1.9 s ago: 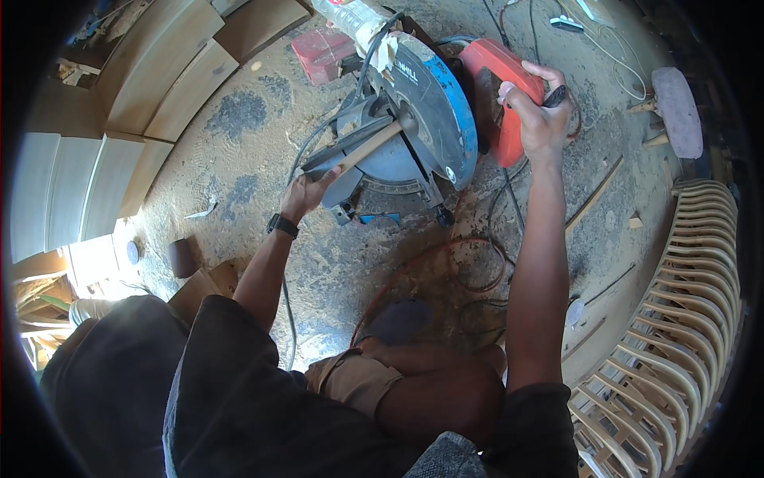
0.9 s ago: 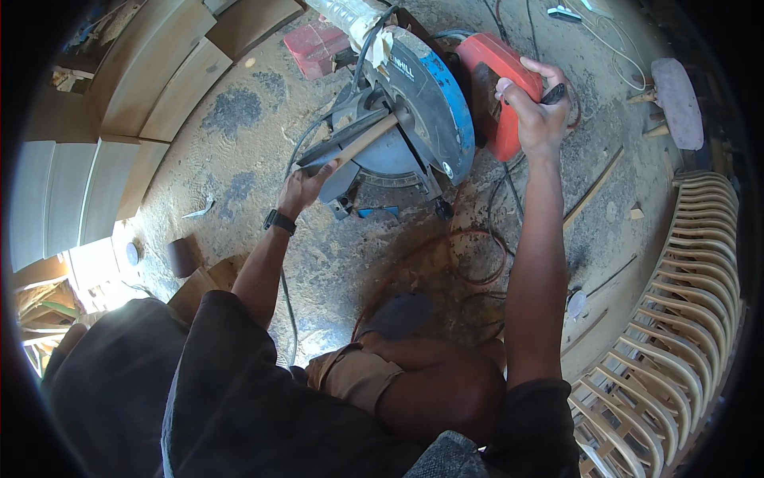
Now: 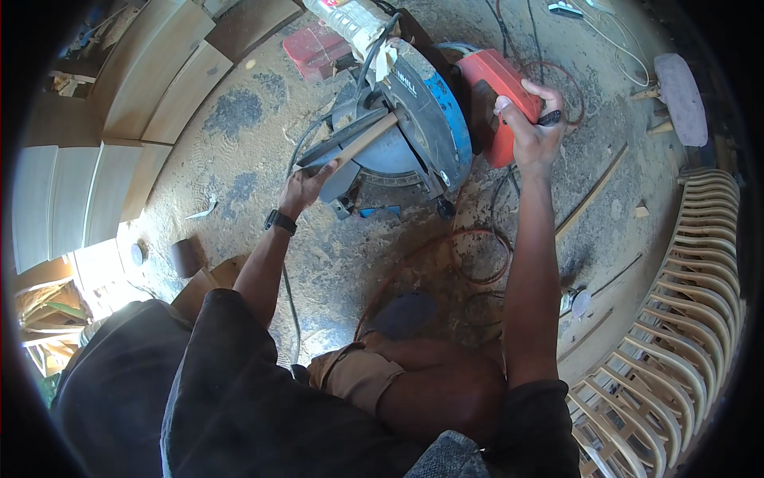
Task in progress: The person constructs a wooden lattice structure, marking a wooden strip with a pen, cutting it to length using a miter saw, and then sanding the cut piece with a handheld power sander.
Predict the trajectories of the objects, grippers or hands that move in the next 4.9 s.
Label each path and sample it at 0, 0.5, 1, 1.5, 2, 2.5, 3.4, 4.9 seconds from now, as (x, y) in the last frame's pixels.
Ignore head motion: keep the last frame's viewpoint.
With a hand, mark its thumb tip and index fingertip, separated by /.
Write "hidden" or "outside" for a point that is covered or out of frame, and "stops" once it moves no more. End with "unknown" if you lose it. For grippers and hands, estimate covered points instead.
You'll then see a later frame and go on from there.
miter saw with red handle: (420, 105) (421, 109) (415, 66) (381, 21) (361, 6) (341, 36) (341, 36) hidden
short wooden strip: (361, 141) (359, 142) (362, 141) (359, 143) (364, 149) (346, 140) (490, 352) outside
black pen: (549, 118) (544, 132) hidden hidden hidden (564, 103) (500, 446) (464, 440)
left hand: (335, 166)/(323, 170) (335, 165)/(324, 171) (336, 164)/(323, 168) (332, 167)/(313, 175) (337, 171)/(326, 177) (315, 164)/(316, 165) (472, 353)/(478, 340) outside
right hand: (501, 99)/(518, 86) (498, 112)/(519, 98) outside outside outside (541, 93)/(537, 102) (493, 449)/(496, 443) (470, 441)/(472, 440)

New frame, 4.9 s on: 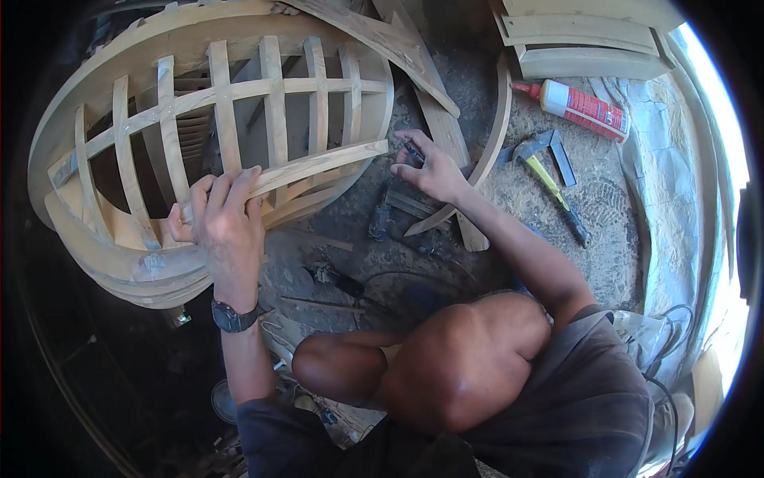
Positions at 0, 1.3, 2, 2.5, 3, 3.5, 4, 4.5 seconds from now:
short wooden strip: (290, 172) (315, 196) (287, 154) (289, 158) (289, 155) (293, 163) (293, 172) (292, 171)
black pen: (413, 151) (387, 148) (424, 137) (402, 145) (399, 140) (401, 146) stops
left hand: (259, 196)/(254, 171) (379, 168)/(362, 165) (359, 138)/(339, 134) (355, 141)/(335, 137) (356, 139)/(337, 138) (356, 141)/(340, 141) stops
right hand: (397, 169)/(399, 139) (392, 151)/(379, 128) (416, 144)/(415, 124) (384, 153)/(384, 155) (380, 145)/(379, 150) (384, 148)/(383, 146) (388, 156)/(382, 154) (382, 152)/(380, 150)

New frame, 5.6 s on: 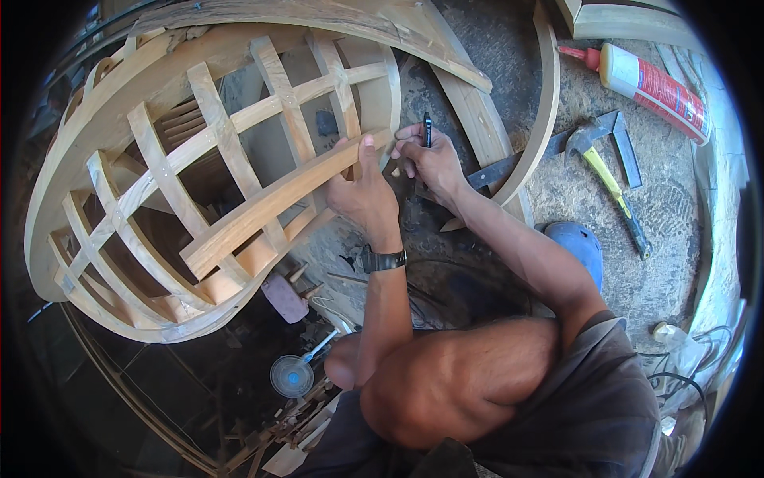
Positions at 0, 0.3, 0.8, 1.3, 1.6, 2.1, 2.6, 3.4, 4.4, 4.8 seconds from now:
short wooden strip: (284, 194) (278, 172) (284, 178) (296, 195) (298, 194) (293, 204) (294, 200) (285, 184) (292, 182) (297, 181)
black pen: (427, 130) (427, 129) (406, 141) (410, 123) (427, 120) (421, 130) (427, 136) (406, 140) (430, 129) (432, 124)
left hand: (366, 140)/(349, 141) (364, 138)/(348, 141) (358, 139)/(346, 146) (355, 146)/(348, 148) (360, 147)/(345, 148) (361, 165)/(339, 149) (350, 156)/(332, 147) (316, 170)/(291, 172) (331, 161)/(301, 158) (335, 157)/(305, 157)
right hand: (398, 145)/(398, 137) (402, 144)/(402, 139) (389, 151)/(388, 127) (396, 137)/(389, 112) (403, 132)/(405, 125) (386, 142)/(389, 142) (395, 150)/(401, 136) (396, 149)/(389, 123) (402, 137)/(405, 135) (402, 130)/(401, 127)

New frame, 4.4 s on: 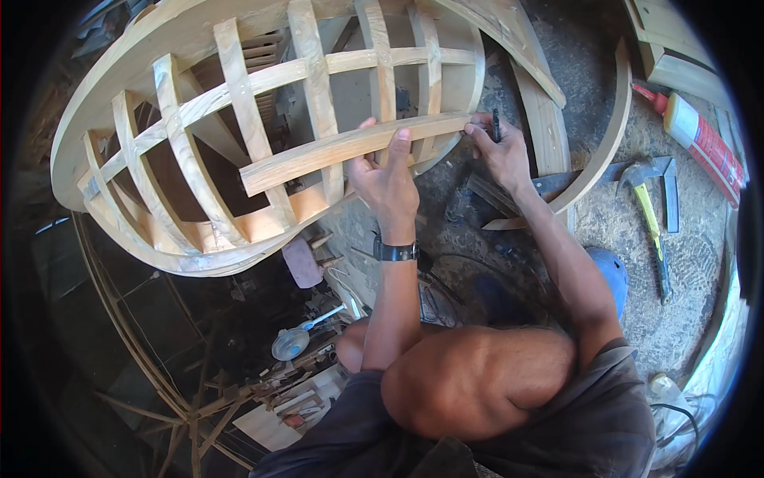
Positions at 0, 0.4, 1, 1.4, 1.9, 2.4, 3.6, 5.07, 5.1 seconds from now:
black pen: (495, 127) (499, 123) (498, 120) (481, 119) (490, 120) (493, 122) (519, 127) (447, 153) (445, 151)
right hand: (468, 127)/(471, 126) (470, 121)/(469, 118) (475, 119)/(469, 118) (462, 123)/(457, 124) (469, 125)/(463, 121) (468, 124)/(464, 120) (513, 100)/(482, 110) (448, 168)/(446, 154) (447, 165)/(445, 152)

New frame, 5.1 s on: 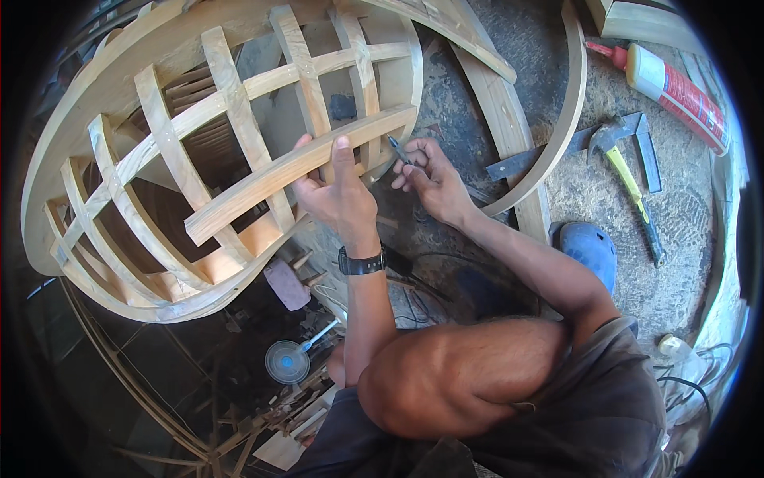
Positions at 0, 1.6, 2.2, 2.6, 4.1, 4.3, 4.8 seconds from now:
short wooden strip: (300, 161) (328, 110) (357, 130) (369, 135) (306, 168) (311, 178) (342, 151)
black pen: (401, 152) (565, 204) (571, 147) (546, 182) (515, 98) (490, 92) (492, 74)
metal try square: (580, 141) (580, 141) (580, 141) (580, 141) (527, 147) (510, 141) (487, 118)
long curved wooden strip: (562, 135) (562, 135) (550, 166) (543, 198) (557, 238) stops
left hand: (341, 137)/(305, 140) (364, 117)/(337, 105) (349, 128)/(322, 115) (342, 130)/(322, 119) (384, 126)/(325, 163) (389, 127)/(356, 160) (408, 117)/(380, 128)
right hand: (405, 166)/(401, 153) (563, 204)/(559, 192) (585, 145)/(560, 128) (558, 196)/(552, 186) (492, 120)/(507, 124) (477, 120)/(478, 106) (488, 118)/(463, 93)

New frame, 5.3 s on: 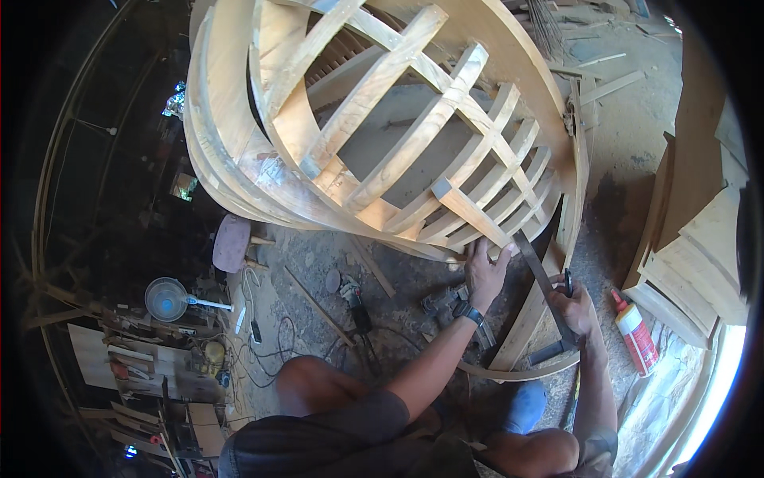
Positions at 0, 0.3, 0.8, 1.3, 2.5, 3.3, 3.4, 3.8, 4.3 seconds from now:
short wooden strip: (473, 215) (471, 215) (450, 212) (445, 214) (443, 214) (438, 215) (438, 216) (438, 220) (428, 222)
black pen: (567, 283) (560, 291) (549, 293) (466, 311) (514, 287) (538, 300) (538, 298) (535, 279) (531, 269)
metal try square: (549, 296) (542, 296) (537, 278) (560, 300) (557, 294) (545, 286) (549, 285) (546, 288) (538, 279)
left hand: (509, 247)/(489, 235) (506, 248)/(485, 235) (502, 245)/(481, 230) (493, 240)/(476, 228) (498, 244)/(481, 235) (494, 243)/(478, 230) (493, 244)/(479, 227) (498, 248)/(488, 213) (499, 249)/(494, 217)
right hand: (550, 297)/(547, 287) (549, 302)/(548, 305) (547, 299)/(551, 296) (470, 309)/(474, 293) (513, 296)/(525, 280) (545, 314)/(548, 293) (545, 312)/(545, 290) (530, 283)/(526, 275) (526, 273)/(525, 266)

